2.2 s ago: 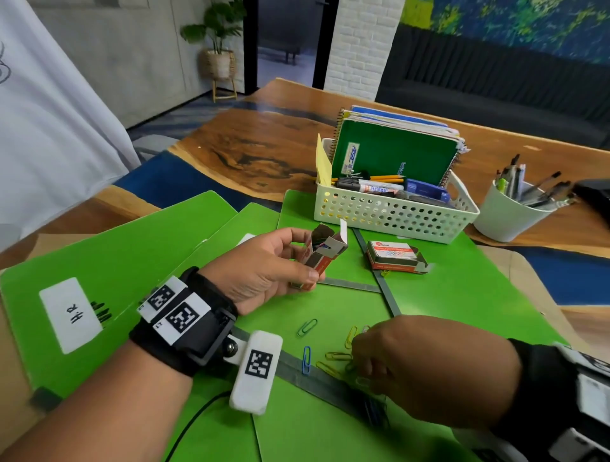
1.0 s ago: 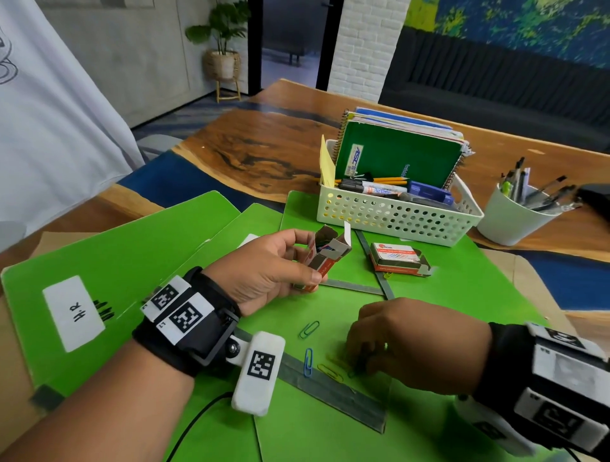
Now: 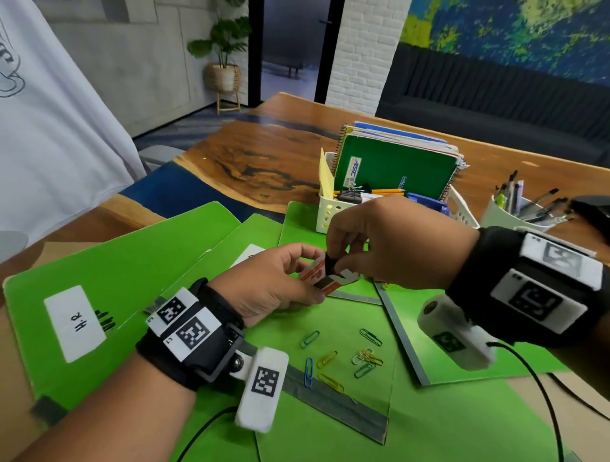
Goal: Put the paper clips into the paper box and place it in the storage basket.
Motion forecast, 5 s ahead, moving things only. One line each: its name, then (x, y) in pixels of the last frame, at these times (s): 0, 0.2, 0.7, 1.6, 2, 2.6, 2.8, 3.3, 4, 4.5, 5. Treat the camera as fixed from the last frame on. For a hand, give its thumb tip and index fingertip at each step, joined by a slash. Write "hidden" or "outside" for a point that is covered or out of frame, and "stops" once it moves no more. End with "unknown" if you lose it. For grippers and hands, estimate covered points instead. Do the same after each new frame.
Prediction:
small red and white paper clip box: (328, 274) (329, 268) (317, 242) (332, 266) (328, 277) (316, 253) (318, 257) (329, 267) (342, 297) (342, 300) (348, 282)
bunch of colored paper clips: (368, 358) (368, 358) (368, 358) (378, 292) hidden hidden hidden hidden hidden hidden hidden
left hand: (326, 304)/(329, 261) (324, 302)/(330, 256) (310, 279)/(311, 239) (326, 300)/(327, 258) (327, 303)/(332, 262) (311, 289)/(314, 248) (313, 292)/(315, 250) (320, 303)/(329, 253) (341, 328)/(350, 281) (338, 331)/(355, 285) (343, 315)/(355, 262)
right hand: (334, 263)/(326, 255) (343, 263)/(340, 262) (362, 243)/(362, 240) (368, 262)/(355, 262) (327, 257)/(313, 260) (330, 361)/(296, 360) (326, 358)/(317, 357) (367, 311)/(365, 303) (367, 294)/(368, 295) (357, 296)/(370, 287) (373, 295)/(370, 252)

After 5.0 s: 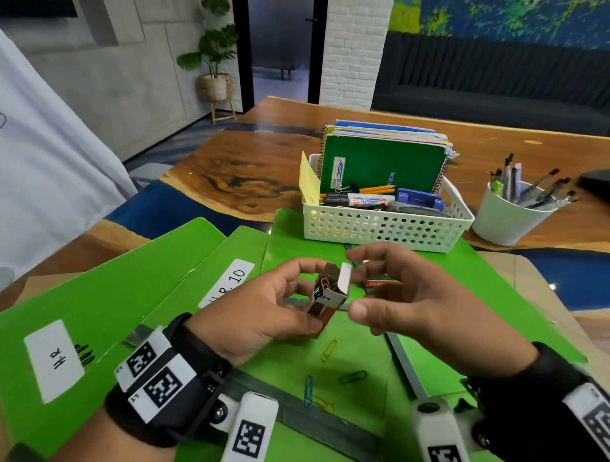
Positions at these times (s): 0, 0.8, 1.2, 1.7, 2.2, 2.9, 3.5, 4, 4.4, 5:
small red and white paper clip box: (328, 295) (322, 311) (329, 309) (330, 314) (332, 314) (328, 321) (324, 283) (327, 190) (323, 196) (323, 196)
small red and white paper clip box: (381, 282) (381, 282) (381, 282) (381, 282) (381, 282) (381, 282) (381, 282) (381, 282) (381, 282) (324, 271)
left hand: (323, 331)/(335, 272) (320, 300)/(331, 284) (337, 305)/(335, 277) (328, 341)/(344, 286) (322, 331)/(340, 290) (324, 345)/(340, 296) (328, 312)/(319, 251) (279, 255)/(292, 250) (290, 267)/(304, 260) (321, 313)/(317, 243)
right hand: (345, 312)/(346, 262) (345, 329)/(353, 306) (350, 300)/(341, 302) (352, 304)/(353, 298) (357, 308)/(357, 304) (343, 315)/(356, 298) (342, 280)/(351, 287) (329, 194)/(344, 195) (353, 196)/(369, 202) (347, 270)/(319, 252)

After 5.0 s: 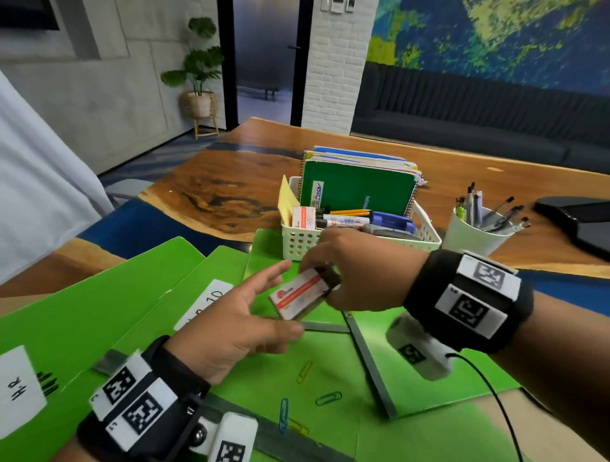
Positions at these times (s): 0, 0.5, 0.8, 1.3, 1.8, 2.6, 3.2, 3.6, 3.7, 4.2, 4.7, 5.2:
small red and white paper clip box: (301, 293) (234, 263) (235, 260) (234, 269) (242, 269) (249, 272) (246, 273) (243, 271) (241, 269) (241, 271) (255, 295) (250, 276)
left hand: (299, 335)/(296, 265) (253, 267)/(254, 244) (247, 268)/(251, 245) (248, 270)/(253, 245) (252, 270)/(257, 246) (255, 277)/(261, 249) (253, 276)/(258, 249) (252, 274)/(257, 248) (255, 271)/(255, 248) (262, 292)/(255, 251) (274, 318)/(273, 276) (259, 296)/(262, 258)
right hand: (324, 292)/(298, 274) (359, 308)/(345, 304) (336, 296)/(332, 304) (327, 291)/(292, 294) (295, 325)/(278, 320) (284, 352)/(279, 349) (303, 339)/(296, 344) (282, 353)/(275, 353) (283, 349)/(279, 351) (283, 336)/(283, 339) (291, 270)/(280, 276) (293, 306)/(292, 302)

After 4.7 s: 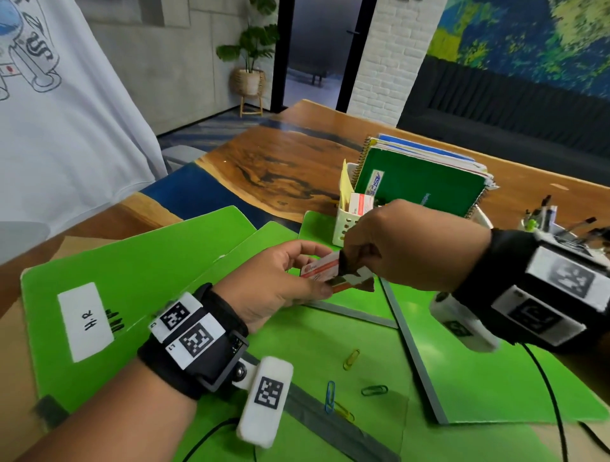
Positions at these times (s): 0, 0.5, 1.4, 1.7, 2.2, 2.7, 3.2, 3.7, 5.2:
small red and white paper clip box: (334, 271) (328, 251) (337, 268) (339, 268) (339, 269) (356, 295) (359, 312) (337, 270) (359, 302)
left hand: (333, 299)/(334, 258) (320, 275)/(322, 238) (326, 287)/(331, 253) (328, 287)/(333, 252) (330, 289)/(334, 253) (343, 318)/(353, 278) (343, 335)/(359, 290) (323, 299)/(335, 258) (357, 310)/(369, 274)
right hand: (355, 255)/(340, 259) (360, 290)/(358, 286) (343, 411)/(315, 402) (346, 408)/(343, 406) (370, 380)/(349, 363) (399, 282)/(386, 263) (375, 306)/(356, 300) (379, 401)/(363, 386) (363, 299)/(373, 281)

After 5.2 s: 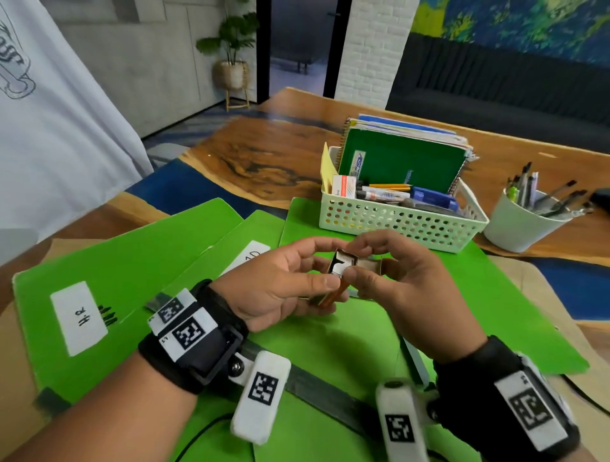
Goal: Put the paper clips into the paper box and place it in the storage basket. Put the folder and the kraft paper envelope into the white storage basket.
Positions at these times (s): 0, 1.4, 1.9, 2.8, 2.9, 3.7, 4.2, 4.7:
small red and white paper clip box: (339, 277) (341, 281) (352, 195) hidden hidden hidden hidden (367, 183)
green folder labeled ADMIN: (481, 300) (481, 300) (481, 300) (481, 300) (481, 300) (431, 322) (471, 370) (465, 393)
green folder with gray spine: (307, 225) (307, 225) (307, 225) (307, 225) (307, 225) (307, 225) (340, 299) (289, 326)
left hand: (337, 285)/(349, 251) (341, 300)/(350, 257) (368, 183)/(350, 168) (390, 209)/(385, 209) (391, 205)/(385, 203) (387, 177)/(380, 175) (397, 203)/(399, 195) (312, 296)/(289, 245)
right hand: (342, 275)/(350, 256) (335, 266)/(351, 247) (481, 226)/(466, 230) (509, 242)/(499, 249) (488, 251)/(473, 259) (427, 298)/(409, 243) (454, 356)/(411, 286) (441, 343)/(436, 300)

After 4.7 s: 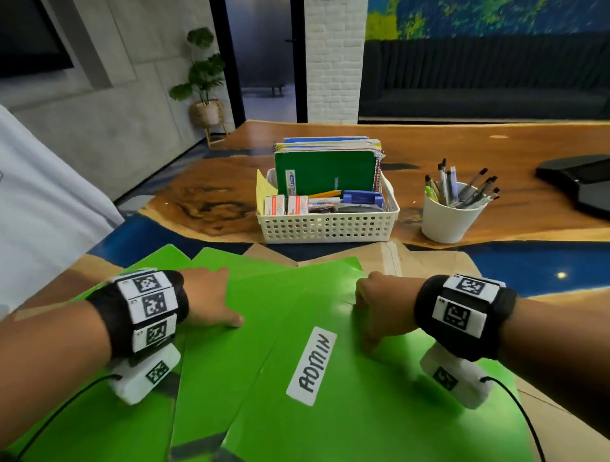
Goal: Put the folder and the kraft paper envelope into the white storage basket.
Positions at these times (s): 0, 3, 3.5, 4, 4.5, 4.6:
green folder labeled ADMIN: (376, 391) (325, 121) (326, 121) (325, 124) (321, 118) (321, 118)
right hand: (364, 346)/(366, 305) (360, 166)/(352, 153) (349, 180)/(348, 154) (349, 175)/(346, 146) (335, 234)/(339, 209) (336, 251)/(339, 221)

